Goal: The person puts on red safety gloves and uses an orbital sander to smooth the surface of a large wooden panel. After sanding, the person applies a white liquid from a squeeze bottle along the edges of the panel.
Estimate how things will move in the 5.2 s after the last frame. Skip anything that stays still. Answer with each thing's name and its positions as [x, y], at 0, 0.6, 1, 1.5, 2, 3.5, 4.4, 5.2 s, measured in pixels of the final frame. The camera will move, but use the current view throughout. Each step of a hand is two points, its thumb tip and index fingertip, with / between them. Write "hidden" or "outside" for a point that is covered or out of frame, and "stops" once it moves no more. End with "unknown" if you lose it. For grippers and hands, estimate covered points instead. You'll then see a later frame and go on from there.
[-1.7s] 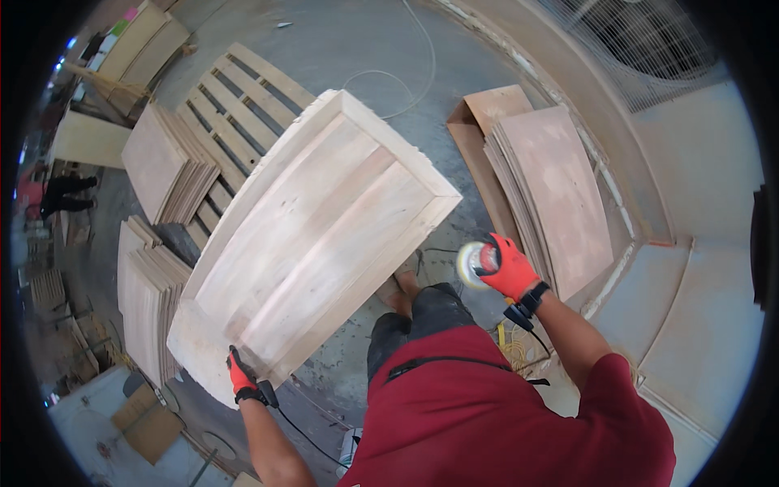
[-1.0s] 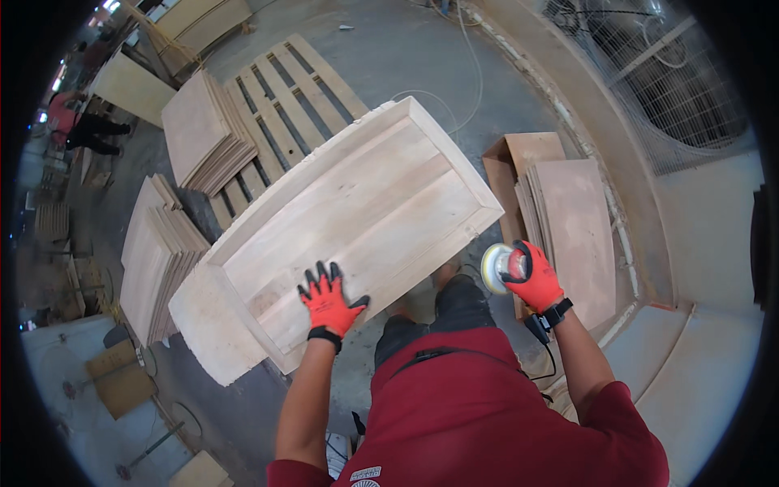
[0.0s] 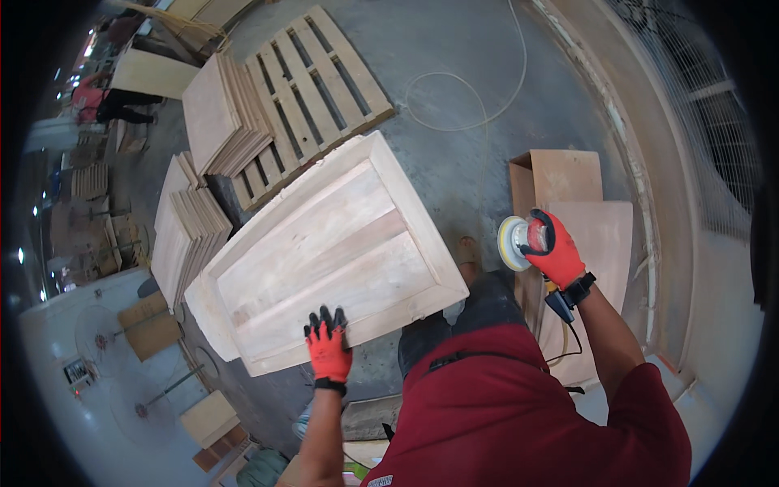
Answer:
framed wooden panel: [319, 261] [261, 141] [277, 106] [263, 117] [254, 138] [260, 108] [245, 150] [295, 187]
left hand: [343, 344]/[339, 325] [178, 171]/[166, 144] [191, 116]/[183, 90] [196, 89]/[191, 66] [179, 102]/[177, 77] [176, 129]/[171, 111] [182, 197]/[168, 177] [199, 193]/[191, 164]
right hand: [526, 253]/[537, 213] [529, 254]/[545, 217] [527, 263]/[549, 229] [539, 255]/[554, 218] [533, 243]/[540, 201] [514, 261]/[529, 218] [522, 257]/[534, 214] [520, 266]/[536, 225]

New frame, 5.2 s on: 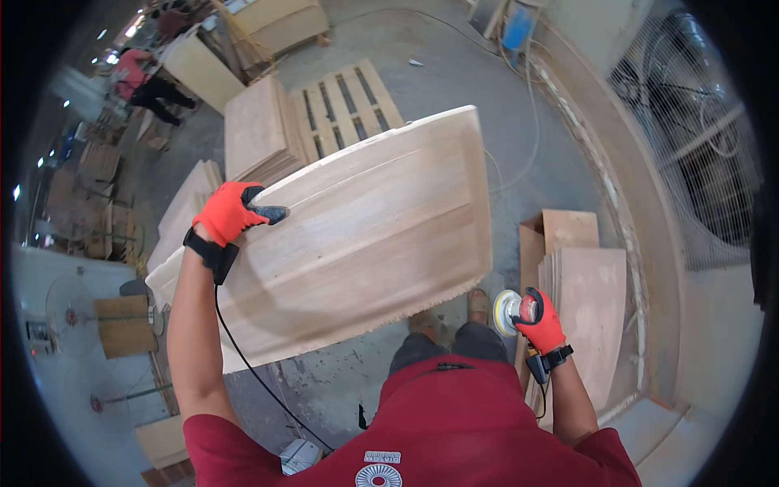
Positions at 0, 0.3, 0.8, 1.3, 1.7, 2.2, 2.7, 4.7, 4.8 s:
framed wooden panel: [347, 237] [365, 263] [363, 275] [350, 281] [327, 290] [321, 291] [313, 290] stops
red orbital sander: [515, 312] [524, 344] [499, 336] [452, 293] [371, 315] [261, 311] [315, 309] [313, 285] [315, 282]
left hand: [266, 223]/[260, 194] [314, 218]/[308, 200] [254, 294]/[249, 292] [270, 377]/[273, 382] [279, 378]/[283, 374] [281, 376]/[283, 376] [301, 420]/[303, 420] [302, 473]/[293, 472] [295, 468]/[286, 467]
right hand: [513, 323]/[529, 292] [522, 354]/[542, 327] [503, 346]/[513, 315] [458, 305]/[462, 271] [372, 324]/[375, 295] [266, 320]/[259, 296] [320, 316]/[315, 289] [319, 287]/[314, 256] [322, 286]/[317, 254]

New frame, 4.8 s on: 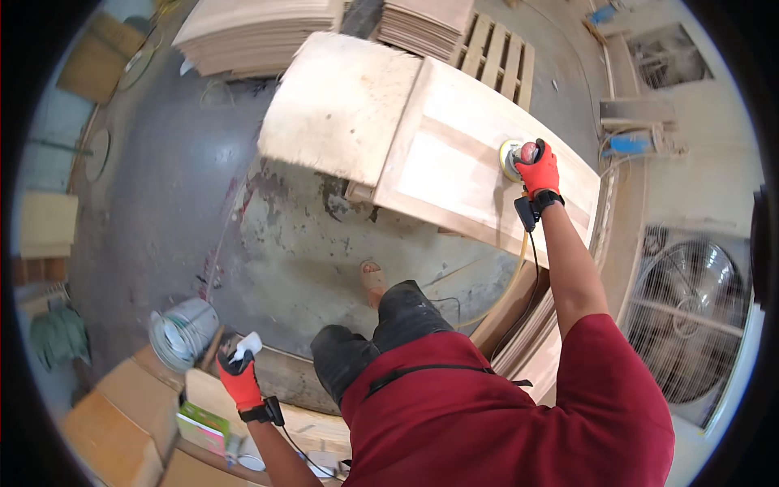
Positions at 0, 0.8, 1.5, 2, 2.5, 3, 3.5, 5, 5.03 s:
white squeeze bottle: [246, 347] [410, 143] [449, 102] [445, 90] [440, 81] [448, 91] [447, 101] [432, 152] [432, 154]
left hand: [245, 353]/[228, 345] [400, 143]/[401, 128] [333, 126]/[340, 76] [332, 129]/[336, 84] [334, 130]/[335, 87] [334, 129]/[334, 88] [329, 129]/[334, 83] stops
right hand: [517, 165]/[539, 143] [409, 164]/[407, 146] [446, 106]/[447, 108] [444, 94]/[446, 97] [438, 84]/[441, 89] [446, 94]/[448, 97] [445, 106]/[448, 108] [433, 159]/[436, 156] [433, 160]/[436, 158]

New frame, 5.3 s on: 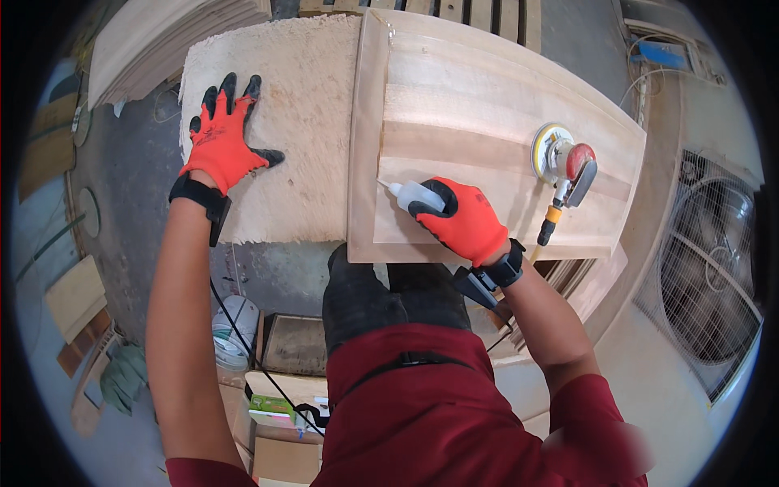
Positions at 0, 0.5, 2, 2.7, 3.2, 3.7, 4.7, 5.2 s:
white squeeze bottle: [417, 196] [413, 229] [409, 249] [410, 221] [407, 256] [391, 270] [402, 266] [392, 262]
left hand: [266, 163]/[245, 95] [266, 213]/[244, 148] [273, 212]/[248, 146] [270, 210]/[247, 143] [271, 208]/[248, 139] stops
right hand: [417, 216]/[425, 203] [413, 245]/[419, 229] [409, 267]/[414, 250] [407, 239]/[412, 226] [405, 274]/[411, 254] [391, 286]/[397, 265] [400, 282]/[404, 267] [391, 279]/[397, 259]

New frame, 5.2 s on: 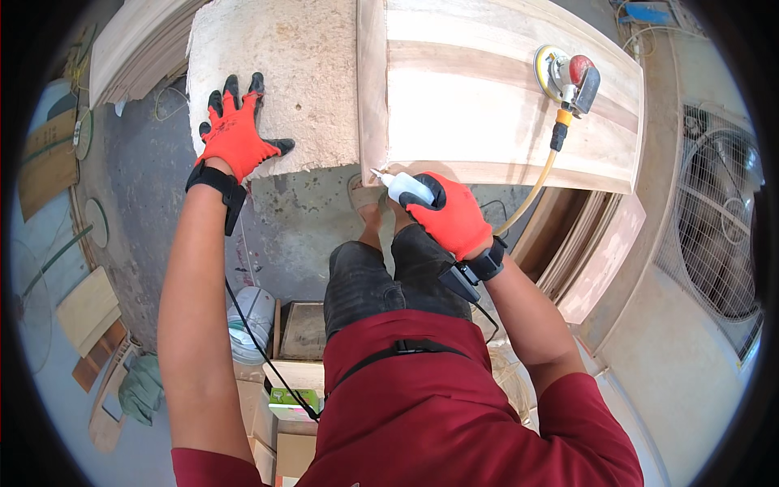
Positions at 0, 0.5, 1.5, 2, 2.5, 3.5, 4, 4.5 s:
white squeeze bottle: [409, 189] [417, 184] [470, 187] [504, 191] [518, 196] [488, 193] [506, 196] [525, 196]
right hand: [409, 206]/[415, 187] [416, 201]/[420, 185] [468, 201]/[469, 193] [504, 203]/[502, 193] [518, 202]/[514, 192] [491, 203]/[482, 192] [505, 204]/[499, 197] [526, 204]/[520, 199]

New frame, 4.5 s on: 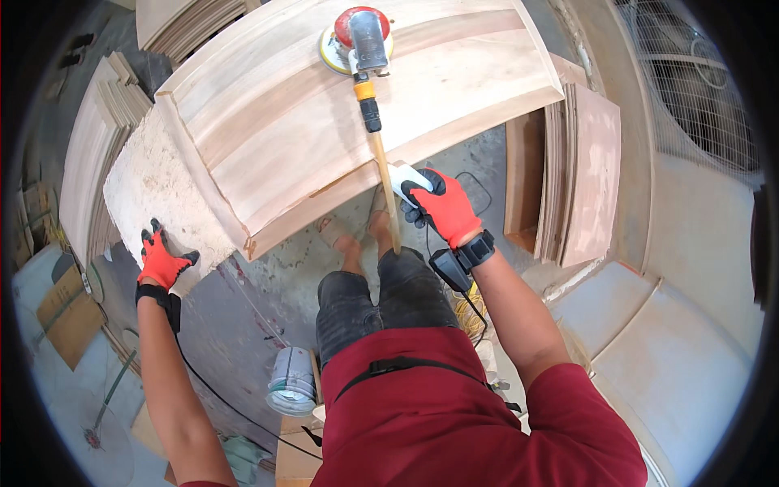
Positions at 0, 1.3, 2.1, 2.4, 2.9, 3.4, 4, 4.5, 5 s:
white squeeze bottle: [408, 181] [468, 153] [447, 165] [470, 155] [487, 145] [510, 134] [528, 129] [539, 123] [554, 116]
left hand: [191, 259]/[153, 221] [185, 269]/[148, 232] [186, 268]/[148, 234] [181, 266]/[150, 234] [177, 239]/[163, 224] [174, 236]/[170, 227] [170, 240]/[167, 231] [160, 238]/[158, 246] [163, 238]/[160, 245]
right hand: [410, 189]/[406, 187] [467, 159]/[464, 159] [447, 174]/[447, 172] [469, 164]/[467, 161] [488, 154]/[484, 152] [511, 142]/[506, 142] [529, 134]/[524, 135] [540, 128]/[534, 129] [554, 120]/[549, 121]

